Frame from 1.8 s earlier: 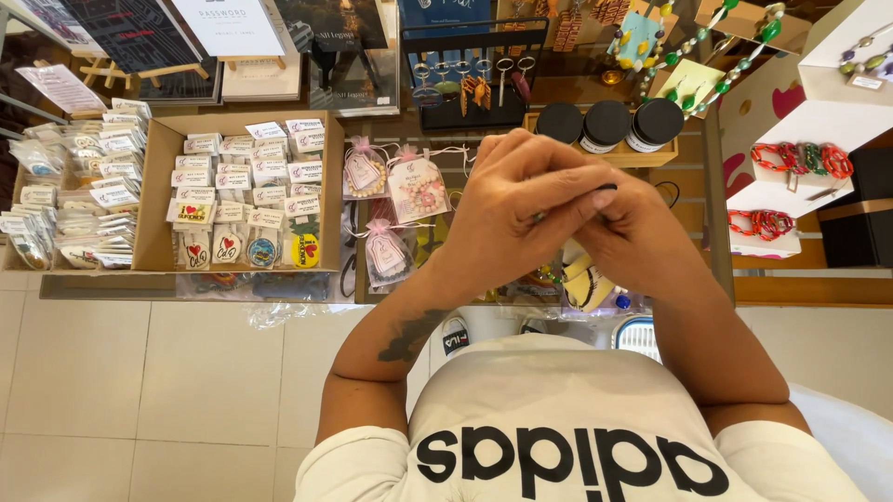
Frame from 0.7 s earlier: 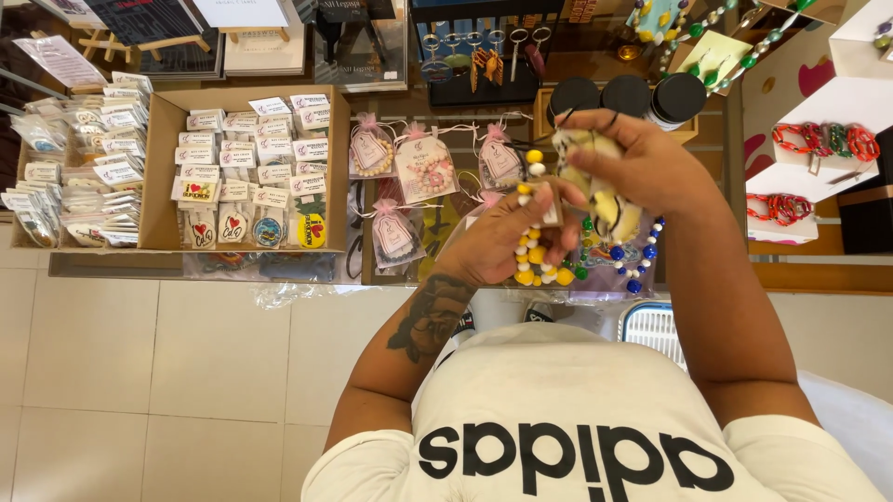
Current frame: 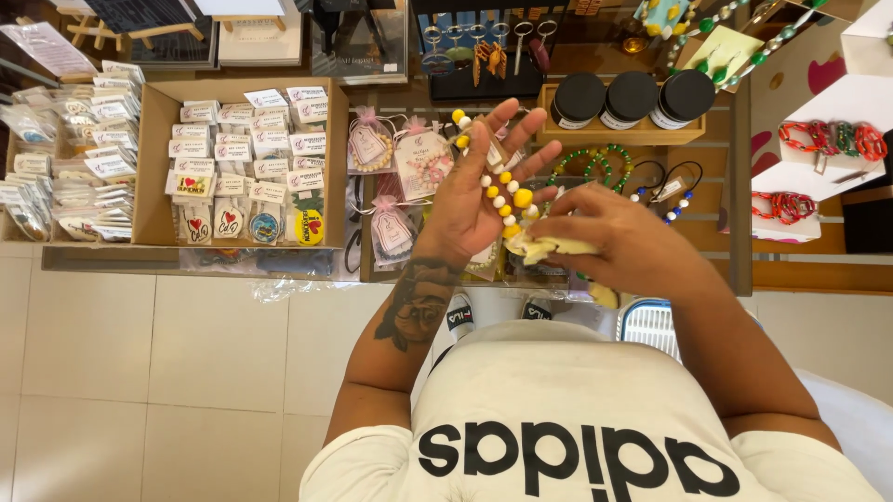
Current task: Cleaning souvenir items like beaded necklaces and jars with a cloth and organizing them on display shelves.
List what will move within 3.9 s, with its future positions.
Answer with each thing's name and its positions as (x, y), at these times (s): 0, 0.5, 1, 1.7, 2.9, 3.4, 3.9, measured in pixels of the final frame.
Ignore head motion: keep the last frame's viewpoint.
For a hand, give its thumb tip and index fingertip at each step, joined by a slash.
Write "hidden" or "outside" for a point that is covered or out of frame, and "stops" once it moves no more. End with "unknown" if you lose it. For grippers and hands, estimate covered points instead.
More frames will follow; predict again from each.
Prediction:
yellow patterned cloth: (561, 257) (554, 270) (625, 269) (676, 328) (707, 306) (718, 306) (731, 312)
yellow and white bead necklace: (502, 188) (502, 190) (523, 181) (657, 228) (710, 215) (723, 208) (714, 218)
left hand: (473, 126)/(514, 106) (472, 128)/(513, 104) (491, 118)/(535, 96) (681, 166)/(698, 169) (747, 145)/(746, 154) (762, 138)/(777, 133) (717, 156)/(740, 144)
right hand: (556, 258)/(526, 233) (567, 273)/(526, 246) (603, 246)/(580, 213) (665, 281)/(647, 272) (705, 270)/(690, 261) (709, 260)/(698, 264) (717, 253)/(713, 263)

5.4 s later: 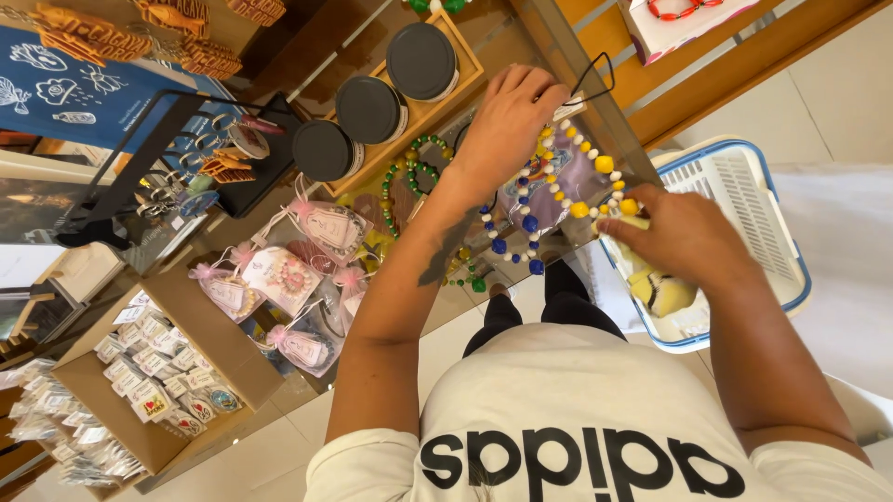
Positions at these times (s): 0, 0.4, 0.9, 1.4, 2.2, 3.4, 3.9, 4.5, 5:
yellow patterned cloth: (653, 276) (649, 215) (646, 219) (646, 222) (631, 300) (387, 348) (392, 325) (369, 354) (367, 351)
pink pouch with pale green bracelet: (349, 296) (349, 296) (349, 296) (349, 296) (349, 296) (349, 296) (350, 317) (346, 326) (341, 325)
left hand: (551, 116)/(563, 94) (534, 120)/(546, 100) (527, 115)/(539, 73) (554, 226)/(567, 200) (549, 272)/(541, 215) (425, 354)/(393, 324) (405, 362)/(368, 336) (402, 361)/(372, 338) (400, 354)/(369, 325)
right hand: (600, 224)/(635, 204) (594, 170)/(601, 147) (595, 169)/(603, 153) (593, 168)/(600, 149) (581, 254)/(576, 220) (401, 360)/(381, 341) (396, 364)/(373, 344) (392, 369)/(364, 354) (390, 364)/(355, 357)

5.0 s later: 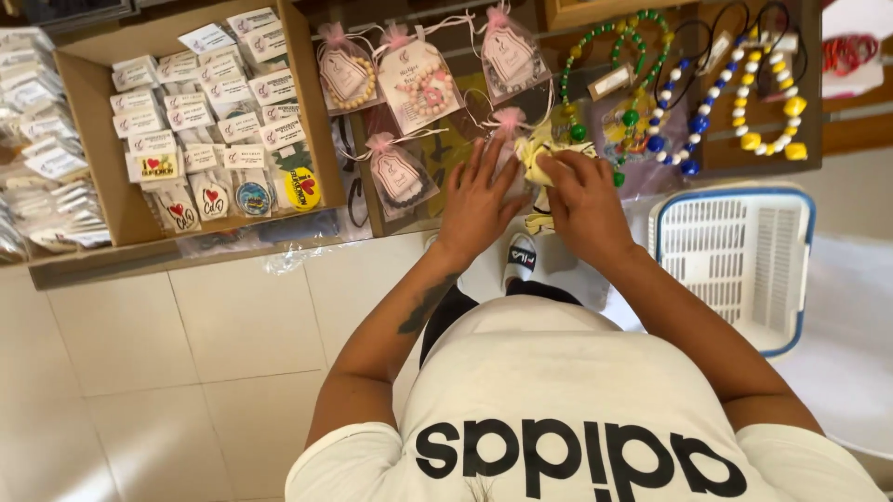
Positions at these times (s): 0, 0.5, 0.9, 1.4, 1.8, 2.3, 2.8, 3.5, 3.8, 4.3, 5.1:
yellow patterned cloth: (544, 160) (542, 201) (555, 184) (511, 142) (503, 114) (432, 163) (399, 148) (410, 82) (401, 63) (466, 44) (538, 101)
pink pouch with pale green bracelet: (505, 137) (502, 128) (488, 145) stops
pink pouch with dark bracelet: (396, 173) (396, 173) (396, 173) (396, 173) (382, 154) (406, 158) (409, 181) (406, 154) stops
left hand: (526, 203)/(517, 158) (521, 166)/(511, 109) (515, 94)/(499, 48) (499, 113)/(497, 62) (443, 175)/(431, 127) (439, 201)/(414, 162) (420, 201)/(414, 176) (396, 110)/(384, 82) (392, 104)/(379, 75) (438, 120)/(417, 81) (501, 202)/(474, 144)
right hand: (549, 189)/(537, 157) (552, 213)/(541, 181) (572, 179)/(567, 141) (517, 166)/(510, 135) (515, 150)/(507, 118) (450, 190)/(424, 159) (424, 174)/(399, 146) (431, 109)/(415, 80) (422, 92)/(414, 47) (480, 51)/(481, 17) (569, 127)/(559, 91)

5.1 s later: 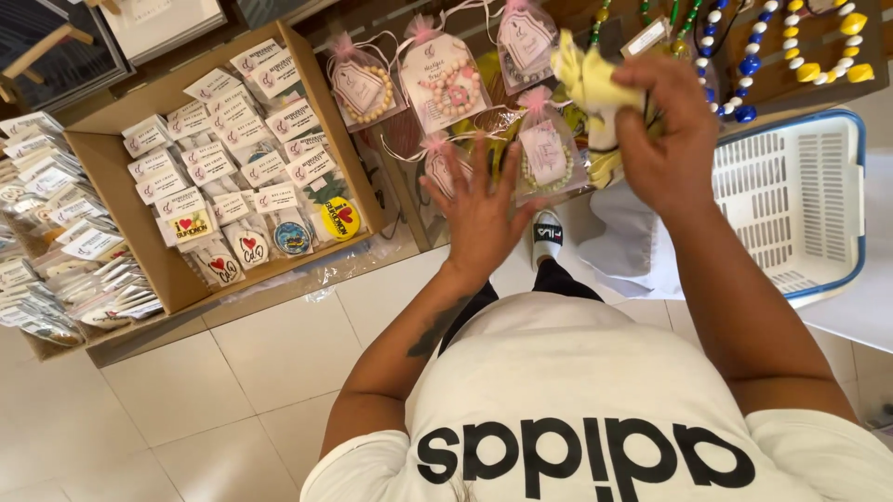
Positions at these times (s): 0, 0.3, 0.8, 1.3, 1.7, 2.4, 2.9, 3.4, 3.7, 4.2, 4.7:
yellow patterned cloth: (593, 95) (608, 174) (615, 214) (531, 206) (435, 282) (370, 289) (344, 314) (281, 344) (269, 353) (269, 351) (258, 357)
pink pouch with dark bracelet: (444, 165) (444, 165) (444, 165) (448, 183) (431, 251) stops
left hand: (548, 199)/(516, 145) (534, 198)/(527, 155) (537, 199)/(541, 161) (481, 221)/(468, 190) (414, 294)/(401, 274) (337, 294)/(336, 276) (338, 347)/(329, 338) (238, 378)/(211, 374) (215, 377)/(186, 374) (211, 361)/(196, 357) (207, 366)/(179, 366)
right hand: (629, 116)/(618, 81) (627, 194)/(615, 165) (625, 215)/(608, 193) (553, 214)/(529, 190) (462, 297)/(433, 283) (399, 315)/(370, 306) (375, 327)/(346, 321) (309, 356)/(279, 349) (292, 363)/(264, 354) (293, 361)/(264, 350) (288, 367)/(256, 361)

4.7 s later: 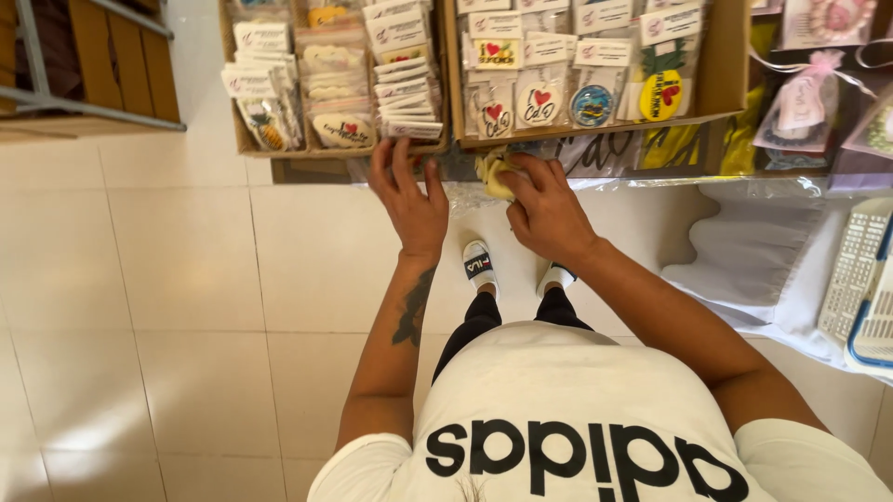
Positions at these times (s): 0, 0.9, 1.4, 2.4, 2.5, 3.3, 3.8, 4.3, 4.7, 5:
yellow patterned cloth: (494, 172) (567, 152) (584, 155) (693, 142) (695, 140) (566, 187) (594, 207) (621, 198) (617, 221) (621, 163)
left hand: (431, 158)/(410, 138) (490, 150)/(499, 121) (548, 171)/(559, 142) (570, 130)/(591, 113) (572, 132)/(586, 110) (557, 186)/(555, 178) (583, 246)/(580, 197) (587, 220)/(596, 205) (566, 226)/(577, 206) (579, 167)/(586, 153)
right hand: (520, 199)/(496, 173) (580, 176)/(568, 148) (606, 178)/(584, 157) (693, 165)/(686, 142) (698, 165)/(690, 142) (595, 191)/(591, 174) (631, 172)/(630, 161) (639, 221)/(650, 159) (637, 230)/(637, 209) (640, 167)/(661, 158)

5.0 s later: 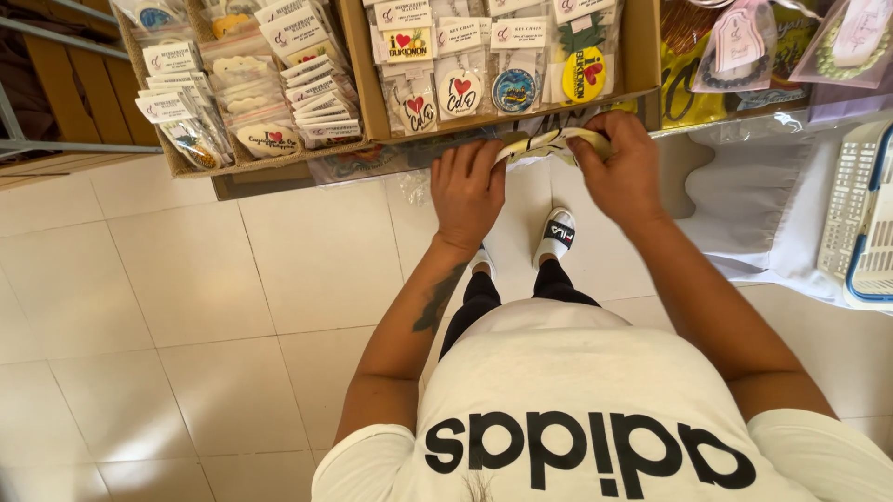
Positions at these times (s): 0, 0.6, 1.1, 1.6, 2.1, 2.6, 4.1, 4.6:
yellow patterned cloth: (547, 142) (503, 135) (428, 153) (345, 179) (344, 176) (493, 140) (404, 171) (375, 169)
left hand: (503, 154)/(504, 139) (495, 159)/(499, 136) (422, 177)/(421, 161) (344, 198)/(341, 184) (346, 196)/(345, 183) (489, 167)/(494, 150) (398, 191)/(401, 174) (368, 187)/(373, 172)
right hand: (571, 143)/(589, 131) (520, 158)/(512, 132) (458, 179)/(436, 161) (379, 206)/(349, 191) (377, 201)/(348, 188) (525, 167)/(500, 149) (442, 190)/(413, 175) (407, 190)/(379, 176)

